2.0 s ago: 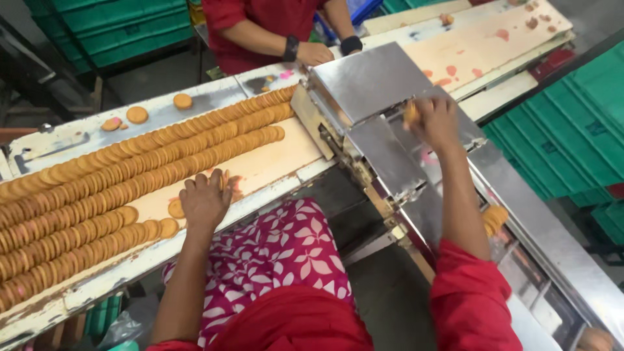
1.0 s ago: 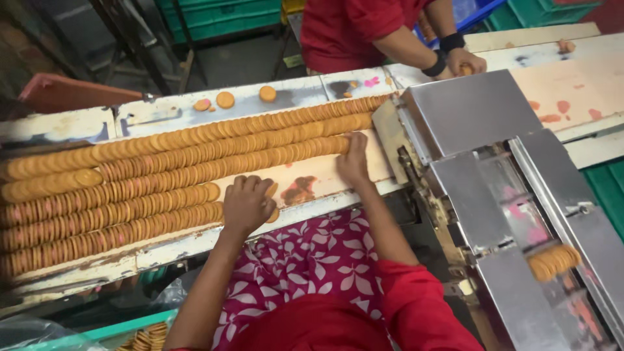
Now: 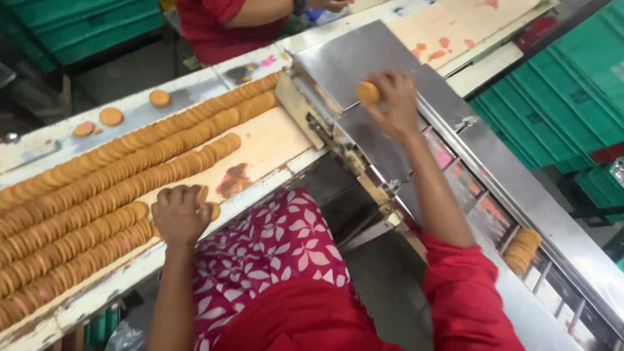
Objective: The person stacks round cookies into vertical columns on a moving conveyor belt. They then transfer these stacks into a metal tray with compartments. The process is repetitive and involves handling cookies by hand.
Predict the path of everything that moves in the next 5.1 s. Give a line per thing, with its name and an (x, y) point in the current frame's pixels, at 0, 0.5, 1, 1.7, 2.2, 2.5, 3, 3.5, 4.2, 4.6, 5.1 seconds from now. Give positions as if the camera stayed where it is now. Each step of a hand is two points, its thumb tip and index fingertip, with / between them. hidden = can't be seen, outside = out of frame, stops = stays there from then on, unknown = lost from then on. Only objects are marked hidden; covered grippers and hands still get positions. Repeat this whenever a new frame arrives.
stack of round cookies: (371, 93) (434, 138) (443, 182) (443, 182) (443, 182) (443, 182) hidden hidden hidden hidden hidden
stack of round cookies: (218, 149) (218, 149) (218, 149) (199, 157) (223, 144) (367, 88) (405, 129) (496, 221) stops
stack of round cookies: (196, 195) (202, 195) (160, 209) (129, 246) (147, 249) (202, 236) (221, 223) (236, 192) (210, 214) (368, 128) (440, 131)
round cookie: hidden hidden (224, 195) (224, 195) (224, 195) (224, 195) (224, 195) (224, 195) (252, 180) (398, 117) (432, 136)
left hand: (203, 202)/(198, 188) (204, 201)/(198, 187) (168, 213)/(158, 199) (145, 246)/(136, 232) (160, 249)/(150, 235) (205, 237)/(200, 225) (218, 229)/(212, 215) (228, 199)/(222, 186) (205, 210)/(209, 200) (364, 127)/(357, 113) (443, 128)/(423, 123)
right hand: (367, 108)/(370, 84) (445, 134)/(442, 108) (243, 168)/(230, 140) (202, 176)/(193, 147) (215, 156)/(218, 127) (363, 108)/(368, 77) (415, 146)/(400, 120) (419, 112)/(407, 103) (257, 185)/(254, 172) (407, 123)/(407, 108) (444, 129)/(442, 123)

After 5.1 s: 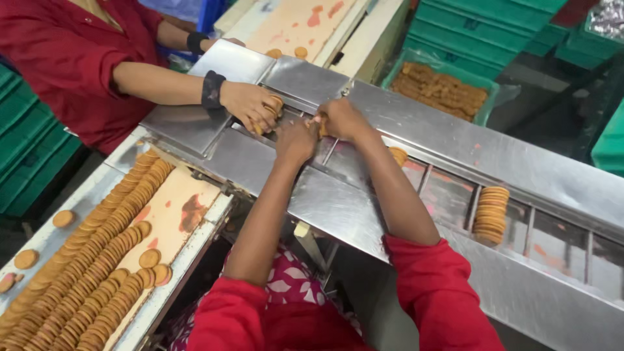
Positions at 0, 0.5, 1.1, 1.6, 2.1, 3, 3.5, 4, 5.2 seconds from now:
stack of round cookies: (310, 127) (309, 173) (309, 173) hidden hidden hidden hidden hidden hidden
stack of round cookies: hidden hidden (118, 290) (105, 292) (102, 293) (325, 159) (349, 193) (349, 193) hidden
stack of round cookies: hidden hidden outside outside (59, 347) (267, 139) (308, 169) (308, 169) hidden
stack of round cookies: hidden hidden hidden hidden hidden hidden hidden (80, 276) (130, 236)
stack of round cookies: hidden hidden hidden hidden hidden hidden hidden (40, 320) (81, 278)
left hand: (317, 119)/(302, 122) (273, 276)/(257, 248) outside (99, 347)/(55, 347) (105, 330)/(69, 325) (284, 144)/(268, 125) (299, 176)/(279, 149) (109, 261)/(136, 226) (107, 283)/(81, 267)
right hand: (322, 118)/(319, 113) (263, 124)/(259, 118) (147, 279)/(128, 262) (119, 310)/(92, 297) (113, 321)/(78, 313) (333, 168)/(312, 146) (356, 135)/(343, 122) (135, 261)/(112, 255) (148, 244)/(122, 228)

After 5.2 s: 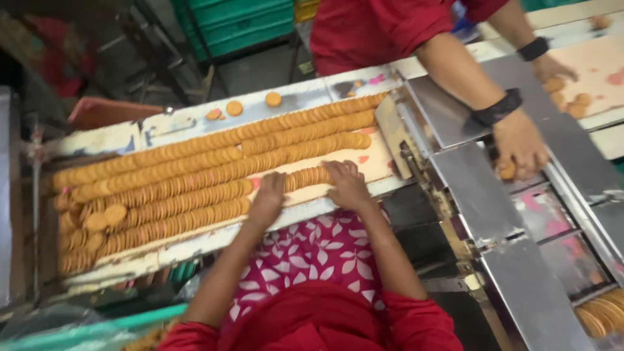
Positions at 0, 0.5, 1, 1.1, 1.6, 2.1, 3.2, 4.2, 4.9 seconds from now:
stack of round cookies: (327, 175) (335, 186) (558, 185) (588, 241) (605, 291) (605, 291) hidden hidden hidden
stack of round cookies: (291, 181) (300, 190) (486, 197) (537, 216) (592, 239) (607, 302) hidden hidden hidden
stack of round cookies: (349, 141) (349, 141) (349, 141) (349, 141) (349, 141) (349, 141) (330, 148) (567, 167) outside
stack of round cookies: (307, 149) (307, 149) (307, 149) (307, 149) (307, 149) (307, 149) (294, 157) (490, 190) outside
left hand: (287, 193)/(287, 169) (310, 198)/(308, 177) (479, 208)/(478, 176) (526, 228)/(529, 196) (561, 245)/(560, 205) (405, 265)/(418, 238) (305, 174)/(298, 150) (447, 189)/(445, 155) (544, 223)/(546, 203)
right hand: (331, 190)/(326, 164) (317, 201)/(321, 178) (536, 201)/(565, 168) (563, 251)/(585, 218) outside (421, 190)/(414, 176) (315, 168)/(317, 145) (513, 177)/(538, 139) outside

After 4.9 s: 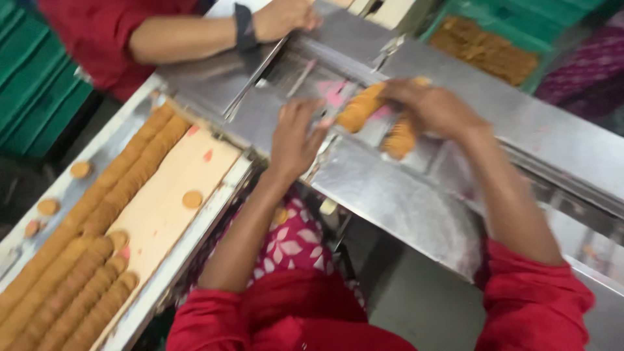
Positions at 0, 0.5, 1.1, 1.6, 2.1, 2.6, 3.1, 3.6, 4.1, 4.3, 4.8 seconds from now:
stack of round cookies: (402, 135) outside outside outside outside outside hidden hidden hidden hidden hidden
stack of round cookies: hidden hidden hidden hidden hidden hidden (104, 310) (111, 287) (115, 288) (106, 287) (260, 97)
stack of round cookies: hidden hidden hidden hidden hidden hidden outside outside outside outside (92, 296)
round cookie: (281, 214) (256, 235) (134, 282) hidden hidden hidden hidden hidden hidden hidden hidden
left hand: (327, 129)/(318, 110) (264, 242)/(260, 226) (146, 278)/(139, 272) (271, 109)/(275, 101) (286, 7)/(289, 7) (174, 117)/(176, 114) outside (99, 328)/(65, 319) (112, 313)/(78, 306) (110, 321)/(77, 314) (139, 287)/(115, 272)
right hand: (412, 118)/(384, 92) (233, 171)/(208, 166) (168, 239)/(163, 223) (192, 255)/(191, 246) (197, 261)/(192, 249) (157, 288)/(147, 273) (125, 304)/(118, 292) (130, 299)/(103, 283) (124, 304)/(98, 291) (115, 299)/(97, 275) (267, 117)/(257, 77)

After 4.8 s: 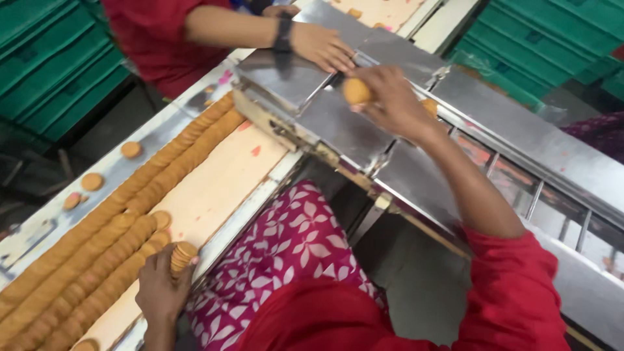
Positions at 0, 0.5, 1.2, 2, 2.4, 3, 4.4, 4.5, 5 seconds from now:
stack of round cookies: (358, 91) (431, 127) (431, 127) hidden hidden hidden hidden hidden hidden
stack of round cookies: (182, 257) (419, 98) (495, 158) hidden hidden hidden hidden hidden hidden
stack of round cookies: hidden hidden hidden (97, 274) (133, 246) (147, 245) (501, 139) stops
stack of round cookies: hidden hidden hidden (40, 318) (94, 282) (104, 284) (458, 118) stops
left hand: (196, 261)/(173, 244) (397, 117)/(382, 94) (360, 214)/(354, 179) (35, 334)/(30, 322) (132, 276)/(100, 264) (137, 280)/(114, 266) (391, 151)/(384, 122) (371, 172)/(366, 140) (204, 254)/(191, 237)
right hand: (352, 111)/(352, 73) (446, 111)/(434, 85) (383, 128)/(373, 104) (131, 271)/(112, 252) (156, 249)/(131, 235) (161, 253)/(138, 234) (517, 127)/(520, 104) (519, 129)/(522, 108) (279, 186)/(274, 172)

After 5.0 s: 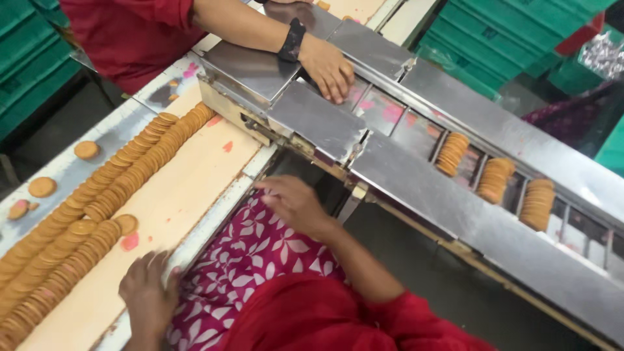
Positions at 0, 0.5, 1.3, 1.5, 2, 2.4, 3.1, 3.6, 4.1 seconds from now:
round cookie: (125, 225) (125, 225) (296, 226) (543, 207) outside hidden hidden hidden hidden
left hand: (179, 272)/(165, 254) (110, 253)/(88, 238) (302, 236)/(303, 226) (321, 245)/(325, 227) (289, 231)/(289, 219) (314, 244)/(318, 230) (306, 237)/(303, 231) (364, 290)/(363, 284) (367, 287)/(363, 280)
right hand: (266, 201)/(260, 186) (247, 224)/(235, 213) (319, 251)/(314, 225) (542, 227)/(535, 217) outside outside (501, 241)/(512, 230) (479, 247)/(485, 235) (461, 241)/(467, 229)

